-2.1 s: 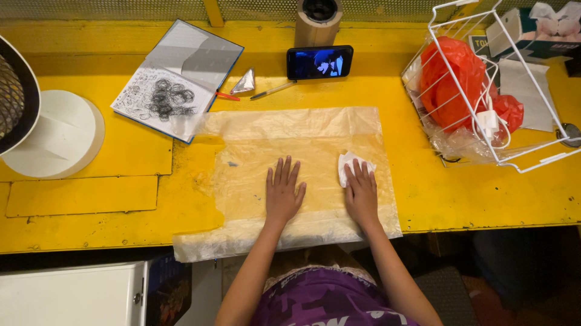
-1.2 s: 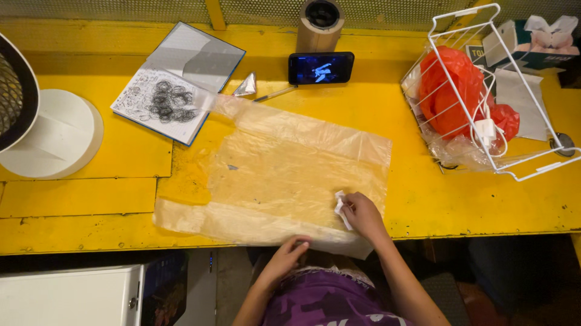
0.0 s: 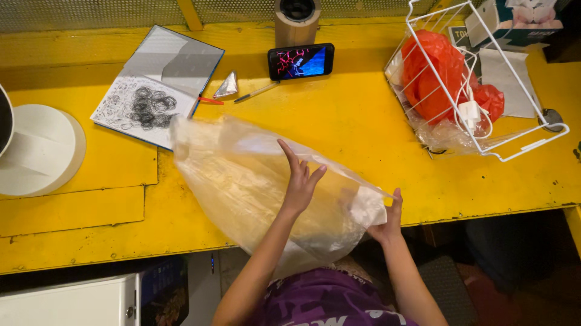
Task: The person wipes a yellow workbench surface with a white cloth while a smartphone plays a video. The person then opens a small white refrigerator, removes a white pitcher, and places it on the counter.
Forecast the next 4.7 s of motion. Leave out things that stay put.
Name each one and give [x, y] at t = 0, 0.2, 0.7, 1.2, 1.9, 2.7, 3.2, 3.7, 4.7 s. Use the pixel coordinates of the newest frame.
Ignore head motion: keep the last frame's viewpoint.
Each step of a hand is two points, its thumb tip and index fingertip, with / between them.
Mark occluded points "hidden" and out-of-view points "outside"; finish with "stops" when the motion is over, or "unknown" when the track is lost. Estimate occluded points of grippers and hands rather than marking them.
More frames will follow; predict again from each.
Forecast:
translucent plastic bag: [280, 195] [278, 183] [286, 173] [292, 172] stops
white cloth: [369, 207] [380, 198] [365, 178] [329, 184] [318, 183] [338, 171] [329, 175] [359, 157] [345, 142]
left hand: [323, 168]/[282, 142] [314, 190]/[290, 154] [300, 216]/[286, 189] [299, 203]/[290, 179] [299, 203]/[290, 179] [300, 203]/[291, 180] [300, 204]/[289, 180] [302, 205]/[290, 180] [290, 172]/[282, 152]
right hand: [396, 193]/[365, 186] [371, 190]/[370, 189] [360, 175]/[363, 167] [311, 197]/[311, 178] [302, 197]/[301, 177] [322, 181]/[325, 163] [315, 187]/[316, 169] [343, 163]/[346, 150] [329, 148]/[332, 138]

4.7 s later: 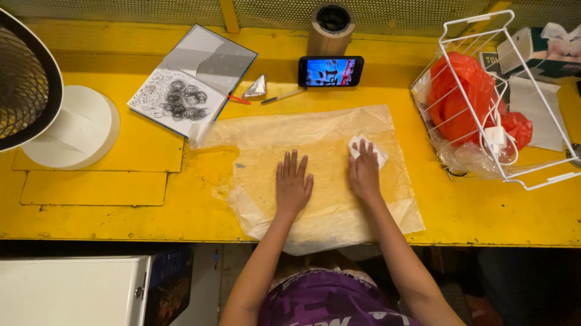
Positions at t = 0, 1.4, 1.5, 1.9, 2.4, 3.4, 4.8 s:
white cloth: [367, 154] [346, 175] [359, 172] [348, 159] [392, 181] [394, 186] [405, 186]
left hand: [310, 176]/[304, 157] [310, 177]/[304, 157] [310, 176]/[304, 157] [311, 177]/[304, 157] [310, 177]/[304, 158] [310, 177]/[305, 157] [325, 208]/[326, 188]
right hand: [351, 158]/[354, 149] [334, 190]/[332, 174] [346, 185]/[345, 168] [333, 170]/[334, 154] [376, 190]/[377, 175] [379, 193]/[381, 179] [385, 192]/[389, 178]

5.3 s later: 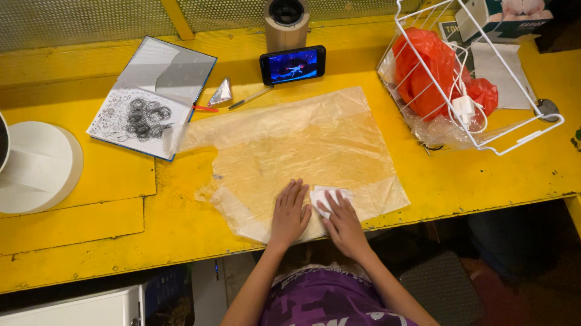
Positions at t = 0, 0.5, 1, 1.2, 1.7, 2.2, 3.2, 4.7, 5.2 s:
white cloth: [330, 202] [369, 184] [358, 196] [392, 186] [324, 204] [385, 173] [379, 166] [340, 174] [333, 179]
right hand: [325, 221]/[319, 203] [351, 197]/[353, 182] [350, 213]/[346, 197] [377, 199]/[379, 183] [317, 223]/[311, 204] [369, 186]/[373, 170] [364, 178]/[367, 164] [330, 190]/[328, 175] [326, 195]/[322, 180]

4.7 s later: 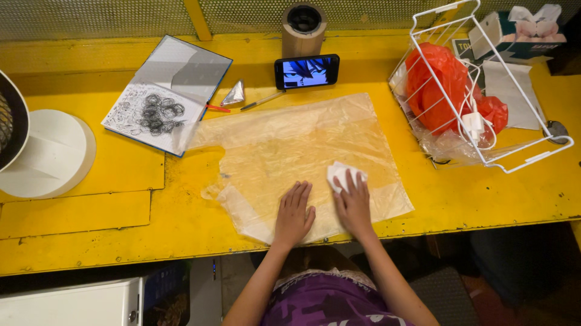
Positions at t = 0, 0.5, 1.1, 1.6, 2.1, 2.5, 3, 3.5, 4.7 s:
translucent plastic bag: [300, 168] [300, 168] [300, 168] [300, 168] [314, 157] [313, 156] [312, 158] [311, 156] [307, 160]
white cloth: [346, 178] [339, 183] [360, 177] [326, 186] [334, 177] [332, 177] [331, 177] [329, 176] [219, 220]
left hand: [313, 208]/[308, 184] [313, 208]/[308, 184] [312, 207]/[309, 184] [297, 205]/[293, 187] [264, 222]/[275, 216] [249, 207]/[242, 204] [206, 222]/[194, 227] [197, 226]/[203, 229] [199, 227]/[198, 227]
right hand: [336, 194]/[334, 179] [331, 199]/[328, 183] [345, 193]/[346, 177] [318, 204]/[316, 185] [323, 195]/[323, 178] [322, 196]/[321, 179] [321, 196]/[319, 178] [319, 194]/[318, 177] [225, 243]/[208, 228]

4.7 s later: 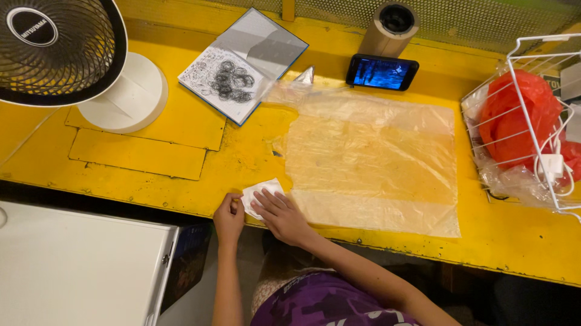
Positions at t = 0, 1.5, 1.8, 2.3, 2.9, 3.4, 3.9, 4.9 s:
white cloth: [263, 198] [315, 203] [357, 202] [354, 191] [445, 204] [392, 188] [386, 185] [353, 174]
left hand: [241, 199]/[240, 199] [226, 197]/[224, 204] [223, 196]/[220, 202] [318, 195]/[317, 175] [332, 199]/[329, 175] stops
right hand: [263, 221]/[253, 203] [313, 221]/[306, 205] [349, 219]/[348, 203] [346, 209]/[347, 190] [424, 212]/[433, 200] [374, 203]/[375, 186] [372, 197]/[378, 181] [338, 190]/[345, 172]

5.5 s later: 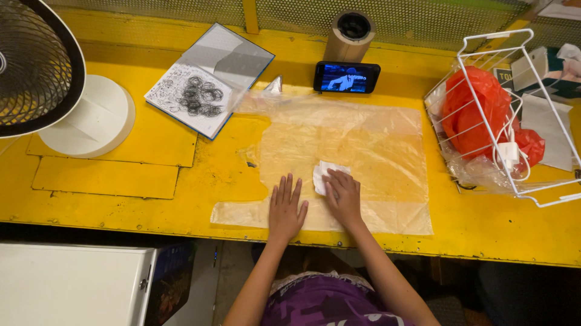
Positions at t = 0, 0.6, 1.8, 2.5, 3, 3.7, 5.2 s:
white cloth: [331, 178] [333, 178] [333, 178] [333, 180] [314, 180] [315, 182] [316, 190]
left hand: [306, 202]/[298, 179] [305, 202]/[297, 179] [305, 202]/[298, 178] [305, 202]/[298, 179] [299, 193]/[287, 172] [331, 187]/[325, 163] [331, 195]/[326, 172]
right hand: [326, 186]/[324, 176] [334, 185]/[346, 202] [350, 187]/[348, 199] [351, 188]/[351, 183] [325, 194]/[321, 179] [341, 177]/[344, 160] [338, 176]/[347, 156]

